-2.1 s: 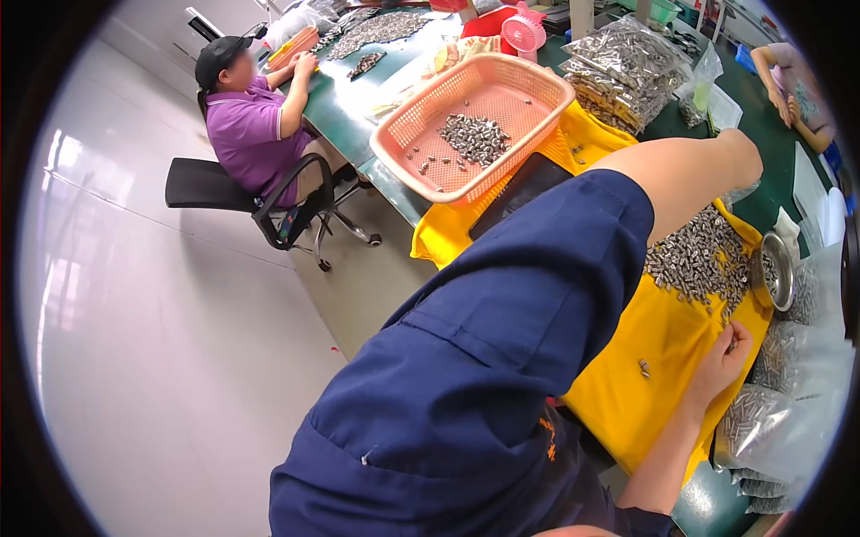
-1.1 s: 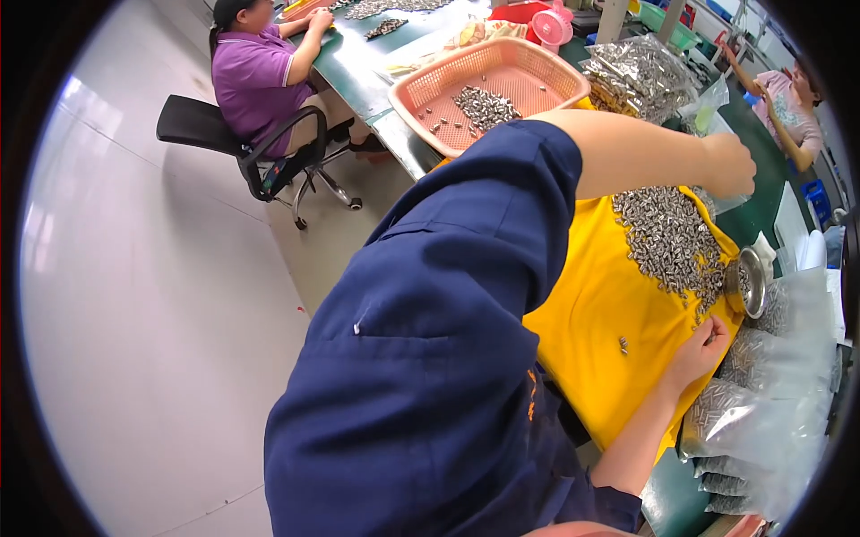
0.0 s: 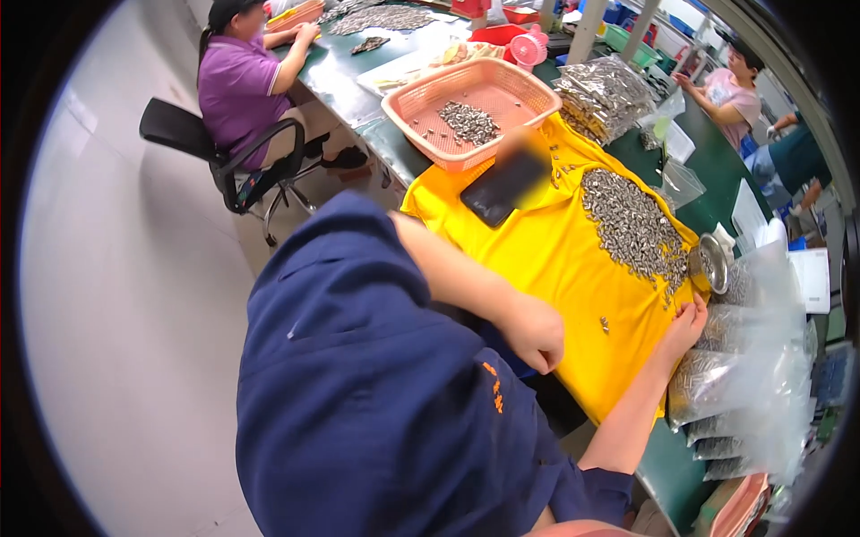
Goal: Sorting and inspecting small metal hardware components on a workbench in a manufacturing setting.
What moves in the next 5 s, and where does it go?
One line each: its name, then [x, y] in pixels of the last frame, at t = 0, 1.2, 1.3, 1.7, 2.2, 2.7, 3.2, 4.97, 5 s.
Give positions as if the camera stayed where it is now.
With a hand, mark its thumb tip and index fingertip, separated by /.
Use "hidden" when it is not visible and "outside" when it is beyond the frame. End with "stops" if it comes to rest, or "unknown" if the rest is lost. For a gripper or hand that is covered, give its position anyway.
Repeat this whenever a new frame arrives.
thin metal pin gauge: [693, 295] [664, 282] [661, 282] [657, 285] [644, 289] [637, 293] [637, 292] [651, 292] [651, 292]
small metal sleeve: hidden hidden hidden hidden [636, 272] [633, 283] [631, 286] [613, 326] [613, 326]
left hand: [548, 371]/[546, 369] [594, 249]/[587, 241] [593, 249]/[587, 242] [595, 257]/[595, 252] [628, 280]/[633, 275] [626, 290]/[631, 285] [621, 288]/[624, 284] [622, 279]/[631, 276] [622, 279]/[630, 276]
right hand: [692, 306]/[694, 297] [663, 294]/[663, 285] [661, 294]/[660, 285] [656, 297]/[656, 288] [647, 295]/[649, 291] [639, 296]/[640, 295] [641, 298]/[644, 296] [654, 296]/[654, 295] [654, 296]/[654, 295]

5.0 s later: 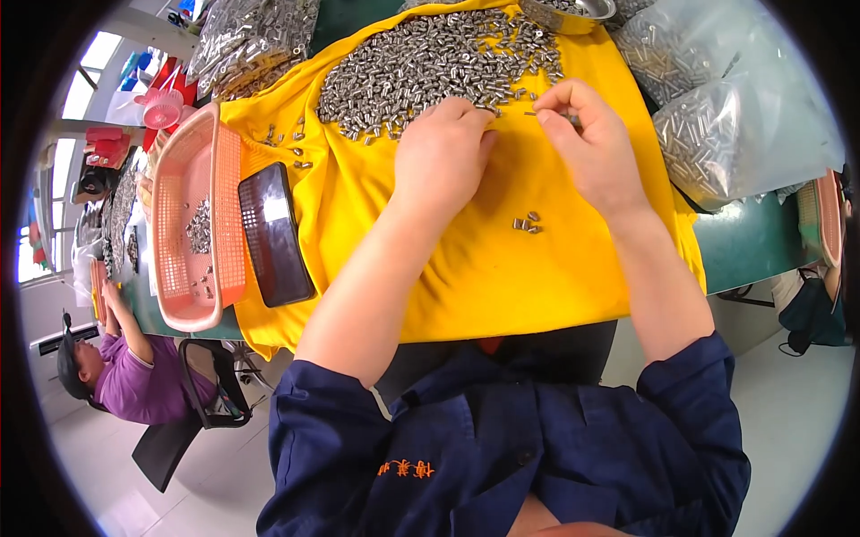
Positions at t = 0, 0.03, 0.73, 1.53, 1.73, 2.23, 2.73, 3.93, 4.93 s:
thin metal pin gauge: [535, 114] [534, 115] [532, 116] [520, 141] [511, 143] [525, 130] [521, 136] [529, 105] [518, 130]
small metal sleeve: hidden hidden [491, 129] [508, 141] [500, 144] [493, 119] [509, 137] hidden hidden
left hand: [487, 135]/[493, 120] [487, 135]/[491, 120] [481, 141]/[488, 129] [500, 148]/[502, 135] [495, 147]/[492, 140] [484, 132]/[491, 117] [496, 140]/[500, 129] [475, 121]/[475, 121] [498, 137]/[499, 123]
right hand: [543, 116]/[542, 112] [543, 117]/[542, 112] [540, 119]/[540, 116] [527, 146]/[530, 138] [526, 142]/[529, 135] [533, 129]/[534, 125] [531, 137]/[530, 132] [546, 112]/[547, 106] [528, 133]/[523, 128]

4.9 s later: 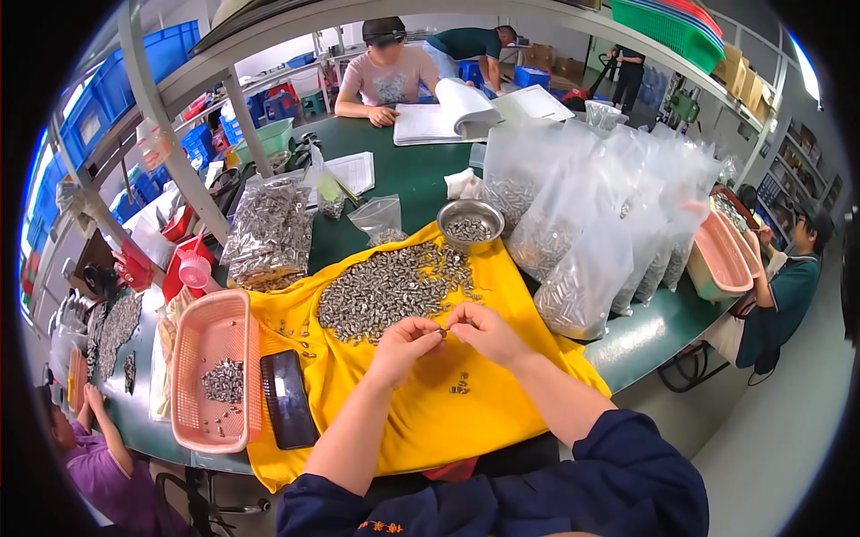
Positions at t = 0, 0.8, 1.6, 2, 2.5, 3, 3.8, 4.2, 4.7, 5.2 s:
thin metal pin gauge: [446, 329] [446, 331] [451, 319] [452, 326] [438, 325] [471, 306] [470, 310] [467, 312] [472, 307] [467, 315]
left hand: [435, 335]/[435, 326] [438, 334]/[439, 329] [439, 324]/[442, 319] [439, 330]/[440, 323] [435, 329]/[436, 322] [447, 332]/[450, 323] [453, 318]/[454, 314] [454, 321]/[454, 318] [456, 319]/[456, 317] [456, 325]/[454, 324]
right hand: [452, 329]/[450, 326] [451, 333]/[451, 328] [457, 321]/[453, 319] [456, 328]/[455, 324] [451, 326]/[451, 321] [478, 307]/[474, 305] [475, 310]/[472, 308] [474, 314]/[470, 312] [479, 311]/[475, 309] [472, 317]/[469, 316]

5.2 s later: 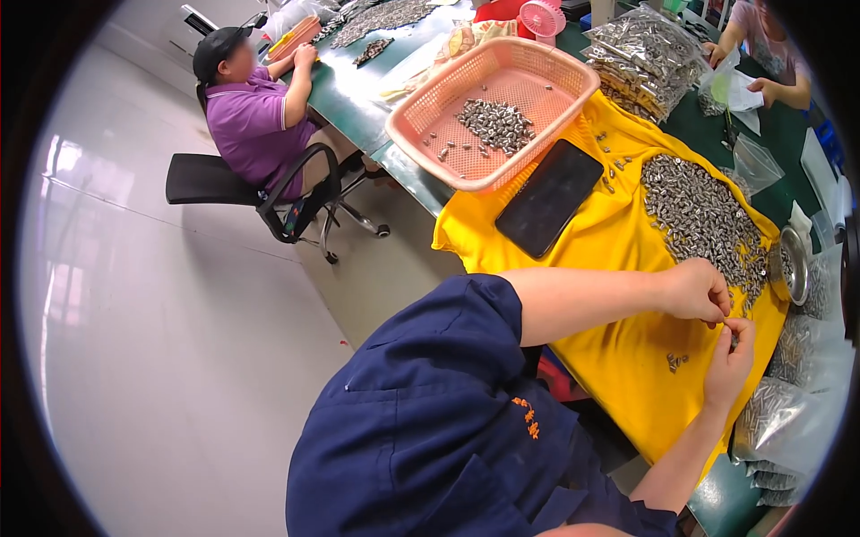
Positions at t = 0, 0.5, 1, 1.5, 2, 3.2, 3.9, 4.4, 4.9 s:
thin metal pin gauge: [727, 321] [737, 332] [722, 320] [750, 319] [741, 315] [723, 318] [713, 319] [720, 313] [722, 316]
small metal sleeve: [723, 317] [735, 326] [722, 317] [680, 380] [667, 383] stops
small metal sleeve: hidden hidden hidden hidden hidden [716, 313] [705, 314] [710, 295] [716, 309]
left hand: [719, 318]/[719, 316] [726, 318]/[728, 317] [714, 309]/[719, 306] [675, 363]/[683, 363] [701, 283]/[704, 274] [715, 303]/[721, 303] [704, 314]/[709, 309] [710, 294]/[717, 291] [713, 301]/[718, 300]
right hand: [728, 328]/[727, 324] [734, 332]/[734, 325] [725, 325]/[727, 321] [750, 324]/[749, 320] [743, 323]/[743, 317] [728, 326]/[729, 321] [716, 327]/[719, 325] [723, 321]/[726, 317] [723, 323]/[725, 321]

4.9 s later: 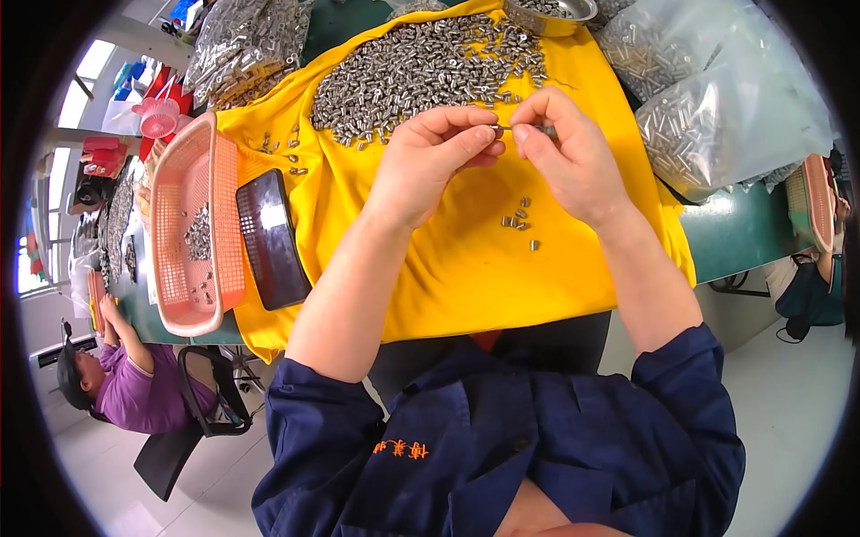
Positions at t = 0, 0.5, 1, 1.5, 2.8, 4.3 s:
thin metal pin gauge: [509, 128] [505, 132] [551, 92] [540, 92] [503, 136] [529, 94]
left hand: [482, 129]/[490, 119] [490, 134]/[491, 126] [533, 226]/[540, 218] [454, 142]/[460, 128] [489, 137]/[492, 126] [447, 97]/[447, 84]
right hand: [520, 131]/[520, 126] [522, 136]/[523, 130] [560, 96]/[558, 92] [553, 96]/[551, 91] [517, 140]/[516, 133] [539, 102]/[538, 98]

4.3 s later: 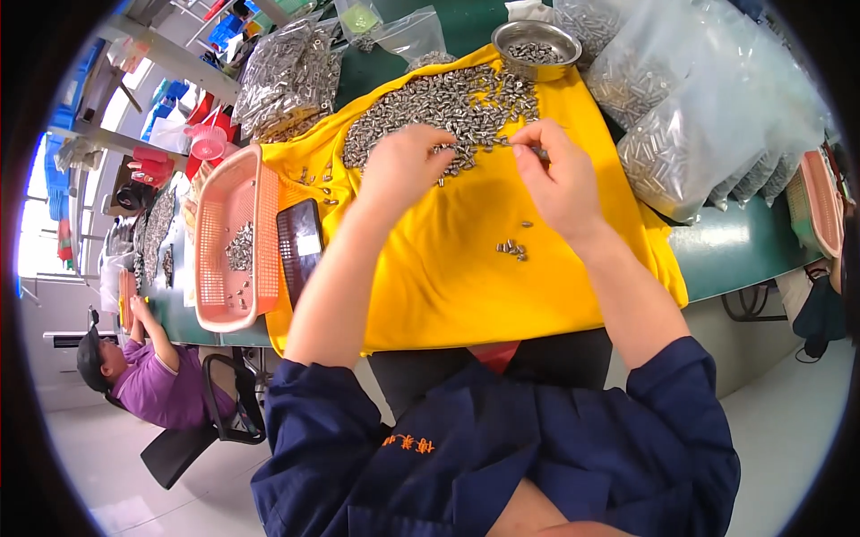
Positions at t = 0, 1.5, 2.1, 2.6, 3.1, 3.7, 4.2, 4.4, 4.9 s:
thin metal pin gauge: [509, 145] [489, 160] [487, 165] [486, 166] [486, 166] [484, 170] [490, 174] [496, 168] [491, 185]
small metal sleeve: hidden [464, 178] [466, 186] [462, 187] [466, 188] [468, 188] [468, 183] [485, 180] [485, 187]
left hand: [449, 149]/[449, 138] [455, 185]/[457, 173] [463, 193]/[462, 183] [458, 190]/[459, 182] [457, 192]/[462, 180] [460, 191]/[464, 182] [464, 193]/[467, 188] [474, 181]/[481, 175] [474, 188]/[480, 180]
right hand: [518, 152]/[517, 148] [501, 169]/[501, 162] [500, 173]/[502, 167] [500, 174]/[500, 169] [500, 176]/[500, 169] [497, 176]/[497, 170] [499, 178]/[497, 171] [505, 173]/[503, 168] [498, 185]/[499, 182]

